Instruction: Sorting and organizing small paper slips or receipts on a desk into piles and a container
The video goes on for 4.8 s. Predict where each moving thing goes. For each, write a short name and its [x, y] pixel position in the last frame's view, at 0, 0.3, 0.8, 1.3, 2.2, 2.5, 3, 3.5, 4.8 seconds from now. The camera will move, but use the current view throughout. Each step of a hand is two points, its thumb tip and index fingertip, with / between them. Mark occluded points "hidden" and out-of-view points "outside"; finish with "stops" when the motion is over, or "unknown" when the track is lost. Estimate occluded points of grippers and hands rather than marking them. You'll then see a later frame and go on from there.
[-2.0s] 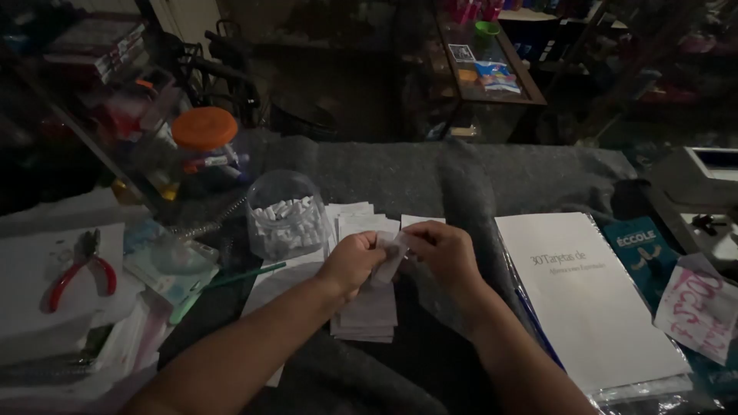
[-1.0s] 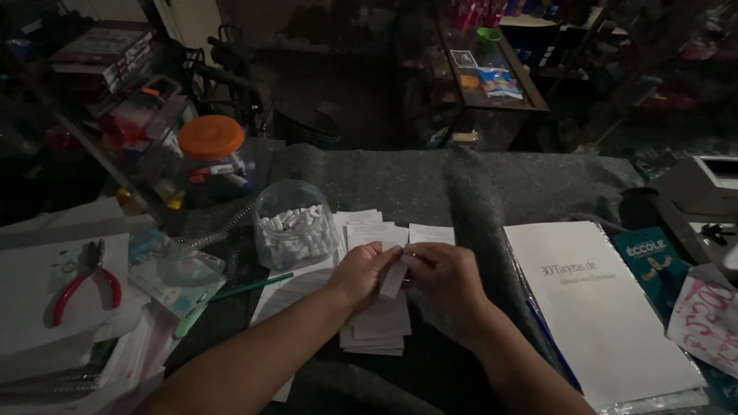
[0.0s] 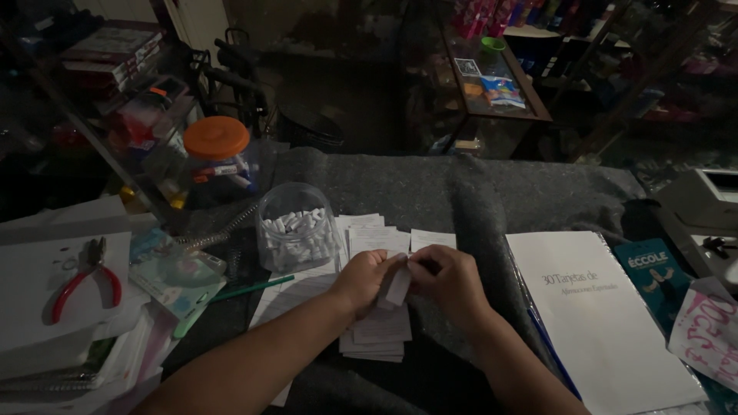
white paper strip: [399, 286] [406, 283] [404, 284] [409, 279] [413, 281] [415, 279] [415, 277] [413, 276] [410, 270]
white paper strip: [384, 297] [386, 288] [389, 284] [387, 282] [387, 278] [386, 278] [385, 283] [385, 289] [383, 297]
left hand: [412, 253]/[399, 283] [408, 258]/[377, 289] [419, 258]/[404, 279] [411, 258]/[405, 273] [413, 265]/[410, 264] [408, 265]/[407, 262] [413, 265]/[408, 261] [411, 266]/[410, 260] [417, 267]/[415, 261]

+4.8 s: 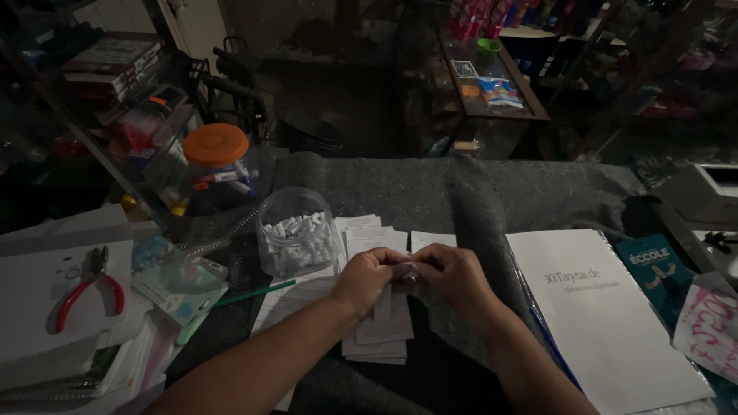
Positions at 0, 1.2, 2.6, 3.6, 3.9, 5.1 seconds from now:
white paper strip: [409, 272] [411, 274] [412, 267] [311, 214] stops
white paper strip: [383, 300] [384, 312] [384, 312] [384, 312] [385, 310] [395, 279]
left hand: [416, 269]/[413, 263] [415, 273]/[414, 265] [404, 261]/[409, 259] [371, 228]/[401, 242] [374, 230]/[398, 239] [421, 252]/[423, 275]
right hand: [418, 267]/[412, 262] [419, 271]/[415, 265] [418, 267]/[416, 264] [413, 238]/[418, 233] [379, 293]/[380, 282] [414, 263]/[413, 259]

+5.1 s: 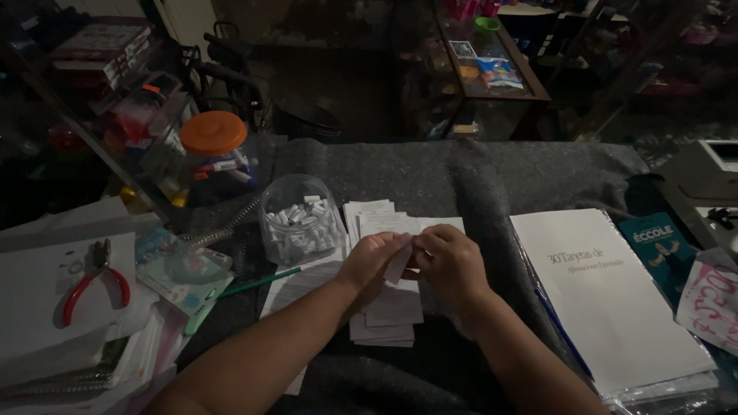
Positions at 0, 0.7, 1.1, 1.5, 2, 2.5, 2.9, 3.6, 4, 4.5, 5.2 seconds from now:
left hand: [423, 233]/[426, 256] [412, 237]/[418, 257] [428, 236]/[417, 275] [412, 240]/[398, 276] [417, 239]/[402, 280] [420, 244]/[399, 282] [416, 243]/[398, 280] [416, 241]/[405, 272] [424, 244]/[413, 274] [415, 243]/[417, 258] [415, 246]/[417, 255]

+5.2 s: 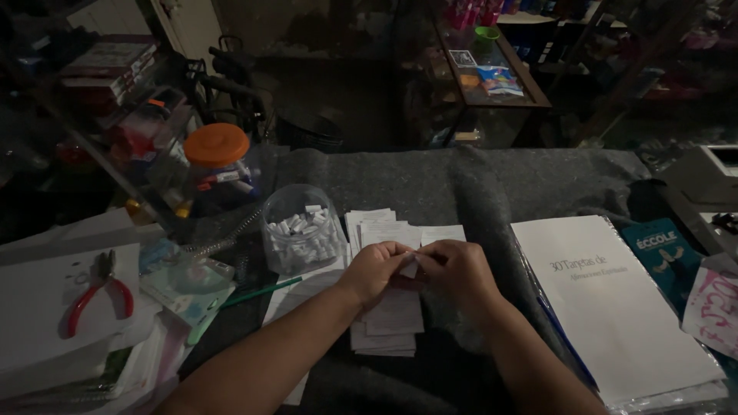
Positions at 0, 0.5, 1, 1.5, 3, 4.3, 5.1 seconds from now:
white paper strip: [409, 265] [412, 262] [413, 260] [417, 254] [425, 256] hidden hidden
white paper strip: hidden hidden hidden hidden hidden [435, 256] [419, 276]
left hand: [415, 254]/[418, 263] [423, 255]/[426, 267] [418, 254]/[422, 259] [419, 256]/[423, 260] [419, 257]/[428, 263] [399, 240]/[403, 239] [426, 250]/[425, 274]
right hand: [421, 255]/[418, 257] [420, 255]/[417, 257] [422, 256]/[419, 255] [422, 256]/[417, 257] [428, 257]/[429, 260] [445, 263]/[454, 255] [433, 260]/[430, 255]

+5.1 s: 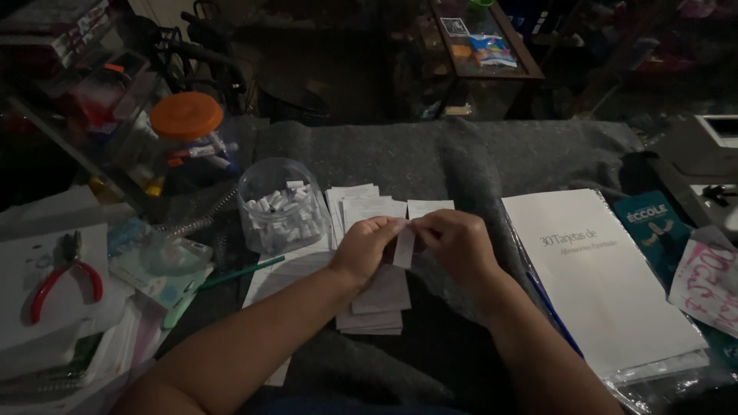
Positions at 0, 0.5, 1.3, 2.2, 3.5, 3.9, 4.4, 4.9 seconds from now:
left hand: [410, 218]/[409, 243] [407, 224]/[414, 229] [400, 228]/[392, 254] [406, 225]/[415, 229] [404, 223]/[405, 222] stops

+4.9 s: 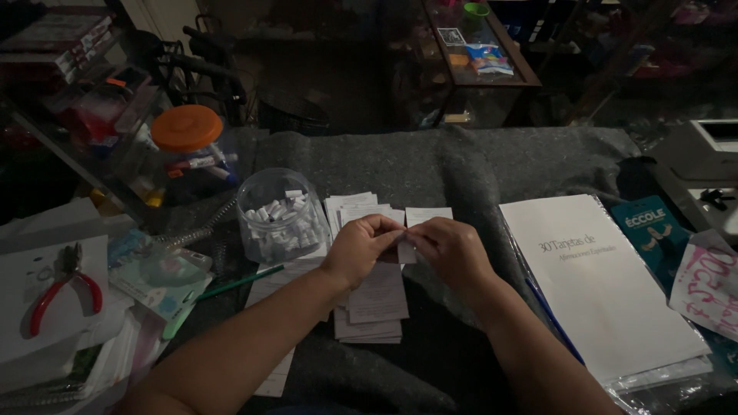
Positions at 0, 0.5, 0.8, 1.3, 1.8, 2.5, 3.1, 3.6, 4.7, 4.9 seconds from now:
white paper strip: [406, 249] [404, 248] [404, 246] [404, 244] [407, 242] [411, 241] [407, 239] [406, 240] [403, 235] [382, 196]
left hand: [406, 235]/[409, 230] [401, 240]/[405, 229] [399, 239]/[404, 230] [405, 237]/[406, 231] [403, 237]/[406, 229] [411, 248]/[409, 235] [405, 243]/[404, 233] [404, 240]/[406, 235] [397, 233]/[405, 231] [375, 197]/[380, 194]
right hand: [411, 235]/[408, 234] [412, 238]/[407, 235] [413, 241]/[405, 234] [409, 242]/[405, 234] [410, 240]/[407, 233] [413, 238]/[405, 233] [411, 244]/[403, 231] [411, 247]/[406, 238] [407, 240]/[408, 231] [429, 220]/[434, 212]

